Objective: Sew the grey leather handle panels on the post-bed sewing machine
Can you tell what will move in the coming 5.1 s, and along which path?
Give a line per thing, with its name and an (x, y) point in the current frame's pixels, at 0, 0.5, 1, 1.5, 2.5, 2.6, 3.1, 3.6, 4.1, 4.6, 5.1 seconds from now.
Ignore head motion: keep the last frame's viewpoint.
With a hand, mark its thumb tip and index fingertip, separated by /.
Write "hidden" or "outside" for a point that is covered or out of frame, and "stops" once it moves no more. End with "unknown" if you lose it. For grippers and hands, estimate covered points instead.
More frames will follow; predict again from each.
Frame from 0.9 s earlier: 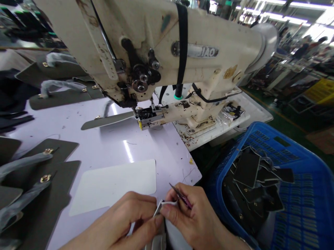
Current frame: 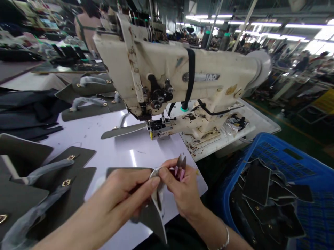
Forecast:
grey leather panel with wrapped handle: (133, 194) (153, 182) (154, 183) (154, 181) (155, 180) (154, 181) (156, 177) (154, 178) (155, 179) (157, 177) (159, 177)
plain grey panel with white backing: (158, 198) (181, 184) (182, 185) (182, 185) (184, 188) (186, 190) (187, 195) (185, 194) (183, 190) stops
pink thread snips: (180, 169) (191, 195) (191, 186) (188, 183) (189, 185) (199, 184) (195, 188) (202, 184) (191, 192) (192, 191) (189, 191)
left hand: (153, 189)/(141, 210) (179, 186)/(175, 197) (180, 189)/(176, 199) (181, 193)/(179, 201) (180, 196)/(179, 203) (179, 196)/(177, 203) (181, 193)/(175, 202) (181, 189)/(172, 200) (177, 197)/(174, 206) (176, 198)/(176, 206) (178, 201)/(181, 207)
right hand: (158, 172)/(161, 173) (182, 190)/(181, 209) (185, 184)/(184, 205) (190, 179)/(186, 202) (190, 181)/(194, 205) (189, 184)/(193, 198) (184, 186)/(179, 184) (184, 192)/(186, 184) (187, 190)/(183, 209) (186, 190)/(184, 208) (189, 185)/(186, 208)

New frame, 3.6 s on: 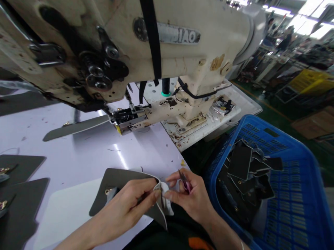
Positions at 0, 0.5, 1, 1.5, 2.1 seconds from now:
grey leather panel with wrapped handle: (124, 186) (125, 186) (128, 184) (130, 184) (131, 184)
plain grey panel with white backing: (165, 198) (164, 192) (164, 190) (164, 192) (167, 198)
pink thread snips: (185, 183) (174, 194) (175, 193) (170, 195) (186, 188)
left hand: (161, 192)/(150, 207) (157, 201)/(154, 211) (155, 204)/(156, 212) (157, 208)/(160, 215) (157, 207)/(156, 214)
right hand: (164, 197)/(167, 185) (167, 194)/(165, 215) (165, 195)/(165, 214) (169, 189)/(167, 214) (169, 194)/(172, 195)

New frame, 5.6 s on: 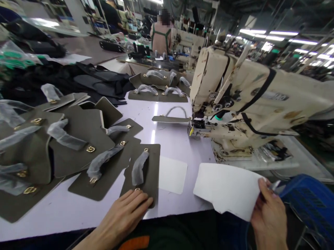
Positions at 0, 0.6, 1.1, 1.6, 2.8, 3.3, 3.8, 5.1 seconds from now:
grey leather panel with wrapped handle: (142, 174) (146, 169) (139, 175) (139, 175) (139, 175) (139, 175) (139, 175) (200, 162)
plain grey panel with white backing: (229, 190) (221, 187) (189, 179) (174, 183) (158, 188) hidden hidden hidden
pink thread snips: (271, 186) (260, 188) (233, 185) (204, 205) (182, 223) (184, 212) (185, 202) hidden
left hand: (146, 206)/(154, 202) (145, 193)/(146, 187) (183, 179)/(187, 172) (160, 169)/(168, 166) (145, 176)/(153, 166) unknown
right hand: (256, 181)/(259, 183) (247, 182)/(248, 183) (228, 182)/(222, 171) (188, 209)/(187, 192) (159, 232)/(173, 209) unknown

